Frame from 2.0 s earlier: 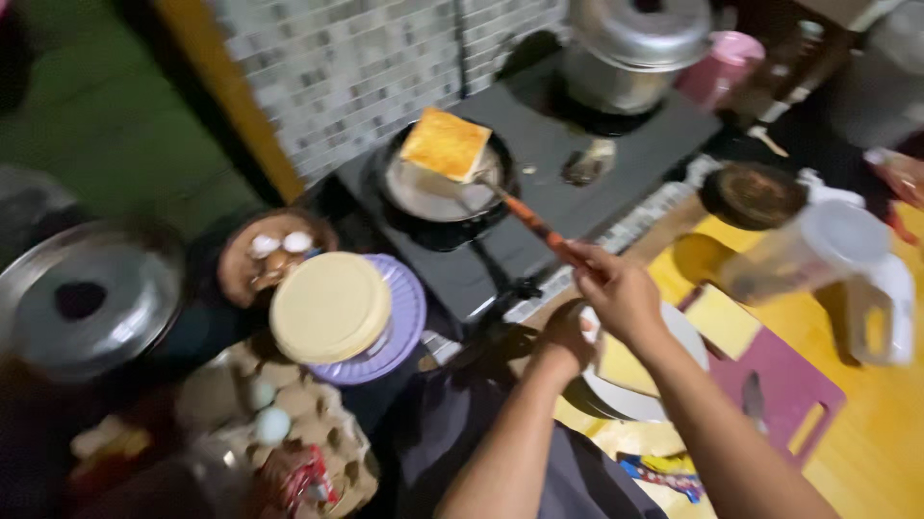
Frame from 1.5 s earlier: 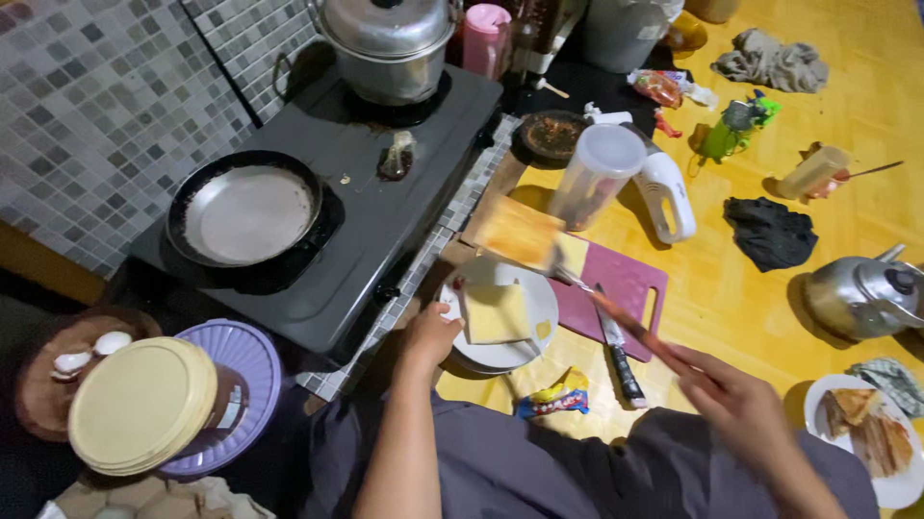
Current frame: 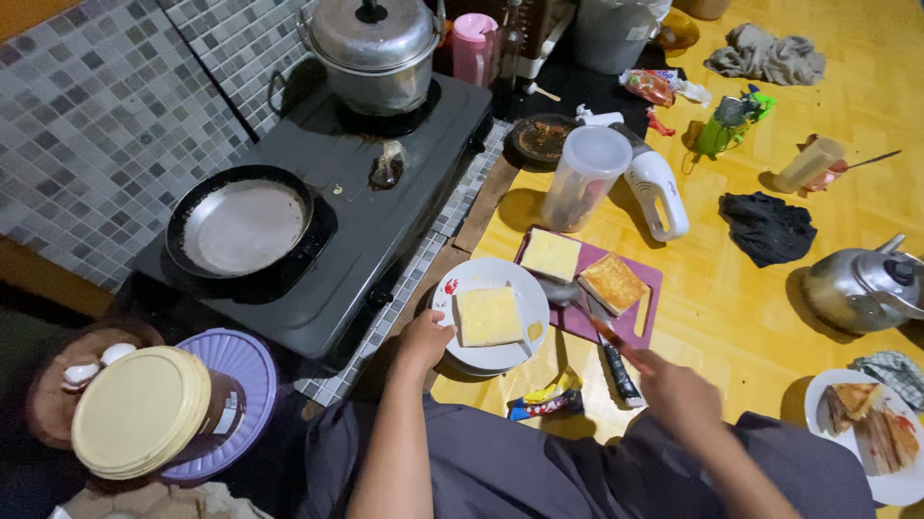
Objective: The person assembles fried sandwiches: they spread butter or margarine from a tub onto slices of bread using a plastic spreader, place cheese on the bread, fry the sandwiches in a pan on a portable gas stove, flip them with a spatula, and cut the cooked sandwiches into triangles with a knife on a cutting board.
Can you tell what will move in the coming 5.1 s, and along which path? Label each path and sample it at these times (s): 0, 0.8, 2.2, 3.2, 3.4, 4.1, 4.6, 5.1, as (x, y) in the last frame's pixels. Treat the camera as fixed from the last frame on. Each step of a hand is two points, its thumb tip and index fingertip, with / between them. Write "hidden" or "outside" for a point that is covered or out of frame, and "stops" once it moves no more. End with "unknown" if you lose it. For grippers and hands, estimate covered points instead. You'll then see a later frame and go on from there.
metal spatula with orange-brown handle: (602, 327) (590, 301) (601, 271) (312, 230) (302, 223) (303, 199) (281, 223) (280, 220)
pale buttered square sandwich: (550, 255) (533, 234) (528, 239) (239, 222) (244, 218) (247, 226) stops
left hand: (454, 329)/(440, 315) (455, 328)/(440, 316) (504, 201)/(501, 221) (372, 305)/(385, 302) (367, 302)/(379, 298) stops
right hand: (641, 371)/(632, 353) (627, 369)/(625, 337) (670, 315)/(652, 287) (355, 237)/(340, 219) (334, 222)/(326, 209) (357, 181)/(340, 171) (315, 229)/(300, 225) (309, 227)/(292, 220)

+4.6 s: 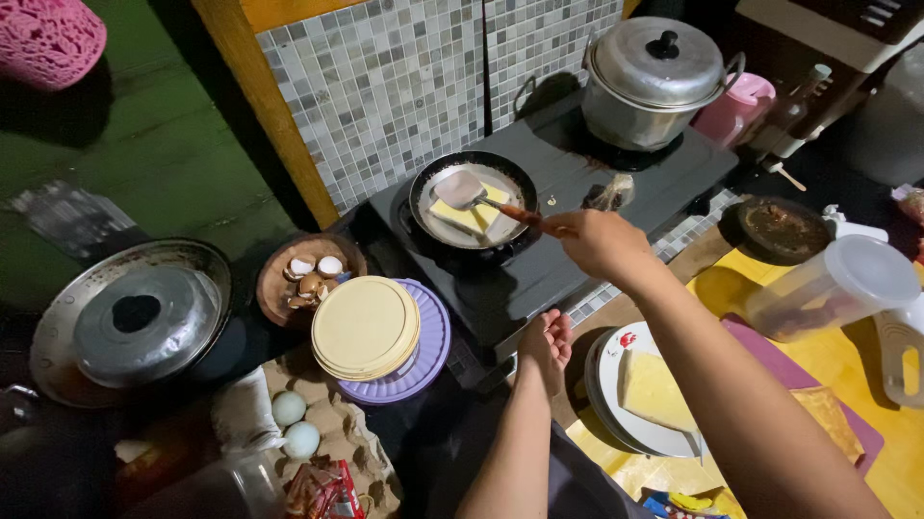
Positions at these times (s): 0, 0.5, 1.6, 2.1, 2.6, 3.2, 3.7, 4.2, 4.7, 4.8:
metal spatula with orange-brown handle: (511, 212) (514, 209) (530, 216) (483, 208) stops
golden toasted square sandwich: (829, 421) (829, 421) (829, 421) (829, 421) (829, 421) (829, 421) (837, 422) (785, 412) stops
kitchen knife with black handle: (795, 478) (795, 478) (795, 478) (795, 478) (814, 470) (786, 460) (892, 462) (877, 444) (839, 417) (839, 417)
left hand: (544, 316)/(556, 312) (545, 314)/(554, 311) (547, 312)/(554, 311) (548, 311)/(560, 312) (581, 327)/(584, 327) (723, 394)/(720, 382) (820, 388)/(806, 371) (772, 377)/(755, 365) (787, 371)/(774, 367) (786, 372)/(773, 366)
right hand: (561, 234)/(544, 224) (561, 231)/(543, 217) (586, 257)/(566, 235) (531, 262)/(533, 227) (790, 473)/(801, 468) outside/(788, 515) (880, 501)/(887, 509) (853, 464)/(871, 476) (828, 447)/(839, 453) (828, 447)/(835, 453)

